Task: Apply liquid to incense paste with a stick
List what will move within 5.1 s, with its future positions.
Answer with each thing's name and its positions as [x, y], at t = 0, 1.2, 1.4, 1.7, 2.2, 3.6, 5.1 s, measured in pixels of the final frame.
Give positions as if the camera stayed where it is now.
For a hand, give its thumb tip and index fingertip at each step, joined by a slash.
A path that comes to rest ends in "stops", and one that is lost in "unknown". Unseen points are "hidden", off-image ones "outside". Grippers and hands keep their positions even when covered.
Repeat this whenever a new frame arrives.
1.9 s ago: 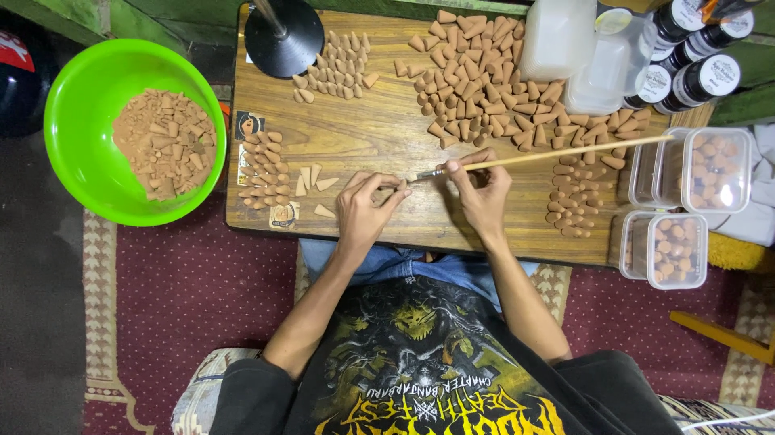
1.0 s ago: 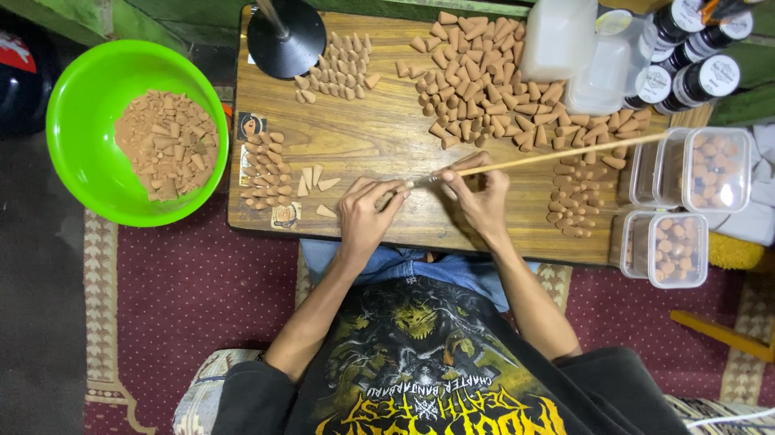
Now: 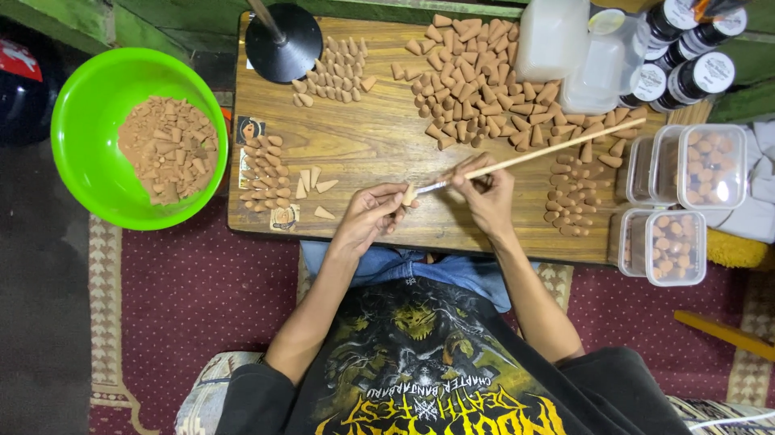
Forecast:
long wooden-handled brush: [529, 156] [534, 159] [533, 159] [533, 162] [534, 156] [534, 150] [454, 111]
small tan incense cone: [409, 196] [402, 191] [398, 190] [402, 193] [400, 190] [399, 188] [359, 196]
left hand: [403, 197]/[409, 188] [402, 197]/[404, 185] [405, 194]/[400, 181] [400, 191]/[394, 178] [397, 192]/[390, 188] [393, 187]/[392, 192] [369, 196]/[367, 191]
right hand: [449, 174]/[459, 174] [467, 160]/[471, 166] [468, 162]/[472, 168] [447, 177]/[459, 177] [442, 171]/[450, 172] [451, 155]/[457, 158] [431, 194]/[437, 163]

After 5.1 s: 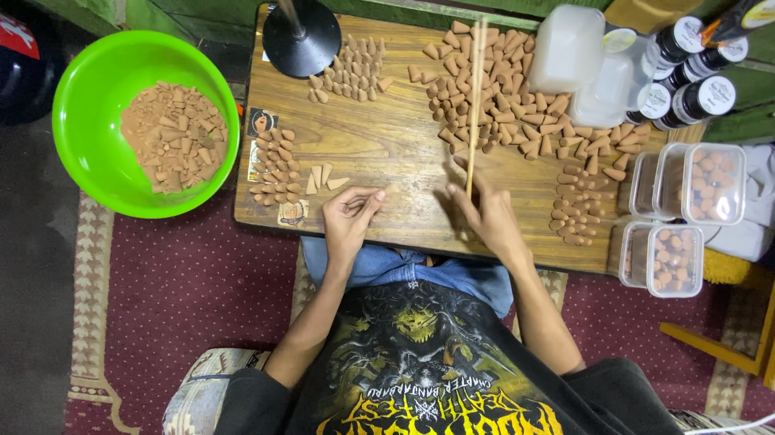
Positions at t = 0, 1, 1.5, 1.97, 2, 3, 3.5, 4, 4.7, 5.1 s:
long wooden-handled brush: [475, 117] [443, 158] stops
small tan incense cone: [380, 196] [354, 168] [306, 106] [314, 88] [314, 87] [317, 112] [314, 110] [330, 98] [352, 82] [356, 81]
left hand: [384, 196]/[381, 191] [358, 173]/[360, 170] [308, 132]/[294, 117] [297, 123]/[288, 113] [297, 123]/[289, 113] [296, 171]/[287, 160] [286, 133]/[279, 124] [290, 121]/[284, 114] [306, 126]/[297, 116] [323, 121]/[311, 106]
right hand: [447, 197]/[453, 167] [374, 179]/[364, 170] [329, 125]/[334, 114] [338, 115]/[342, 104] [338, 116]/[341, 104] [341, 188]/[337, 175] [337, 127]/[331, 124] [345, 112]/[344, 103] [381, 102]/[385, 96] [377, 104]/[376, 91]

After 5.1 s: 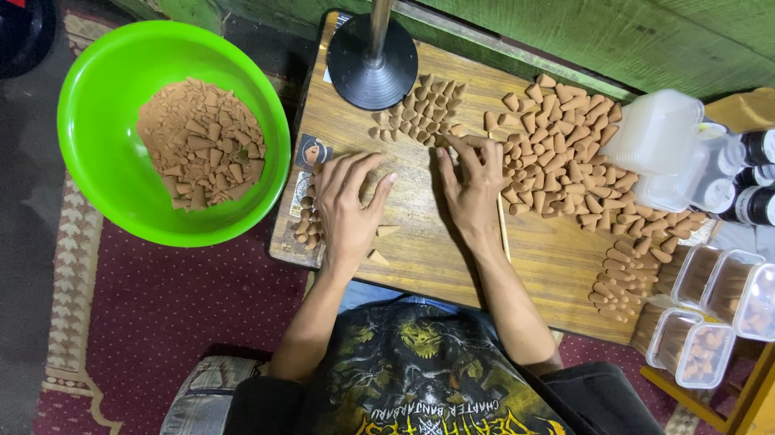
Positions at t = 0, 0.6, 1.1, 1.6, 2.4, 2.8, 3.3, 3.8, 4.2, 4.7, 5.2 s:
small tan incense cone: [441, 141] [402, 138] [426, 141] [428, 142] [444, 125] stops
left hand: [392, 175]/[382, 158] [390, 163]/[378, 141] [396, 165]/[386, 144] [395, 166]/[384, 146] [398, 160]/[395, 151] [411, 163]/[408, 151] [395, 159]/[391, 138] [399, 163]/[393, 142] [395, 160]/[392, 144] [385, 155]/[379, 137] [406, 157]/[399, 156]
right hand: [443, 151]/[447, 139] [405, 149]/[408, 143] [432, 151]/[439, 145] [432, 151]/[438, 145] [450, 132]/[454, 126] [449, 136]/[454, 132] [459, 136]/[462, 131] [457, 134]/[461, 131] [459, 139]/[463, 135] [449, 134]/[451, 130] [456, 140]/[460, 130]

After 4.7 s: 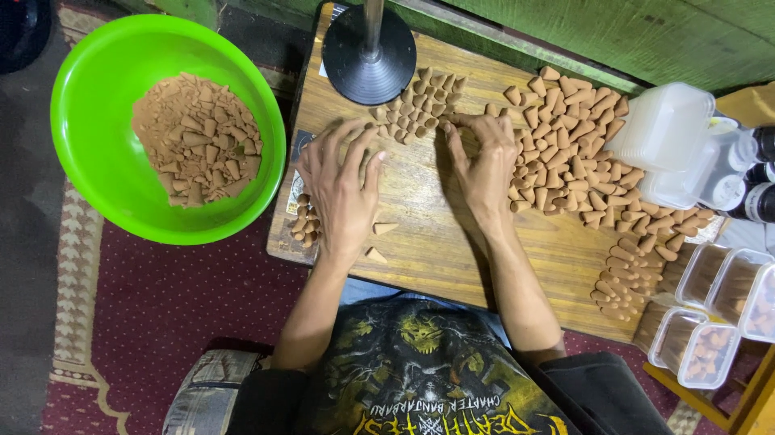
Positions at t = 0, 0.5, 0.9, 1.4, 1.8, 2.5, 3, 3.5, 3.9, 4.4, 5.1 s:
small tan incense cone: [443, 121] [445, 123] [445, 120] [430, 140] [403, 136] [409, 134] [409, 135] [411, 137] [421, 135] stops
small tan incense cone: [458, 118] [458, 118] [458, 118] [458, 118] hidden hidden hidden hidden [463, 114] [517, 139] [521, 191]
left hand: [381, 152]/[375, 134] [403, 154]/[397, 153] [416, 165]/[408, 160] [399, 161]/[396, 154] [390, 158]/[389, 137] [403, 159]/[398, 153] [402, 162]/[399, 155] [404, 161]/[399, 155] [412, 157]/[410, 148] [461, 175]/[460, 160] [484, 198]/[482, 183]
right hand: [448, 129]/[450, 126] [455, 135]/[460, 125] [449, 132]/[455, 129] [437, 143]/[438, 132] [407, 144]/[412, 139] [411, 140]/[421, 137] [411, 139]/[423, 137] [419, 143]/[429, 132] [468, 132]/[477, 121] [513, 152]/[527, 137] [523, 191]/[529, 189]

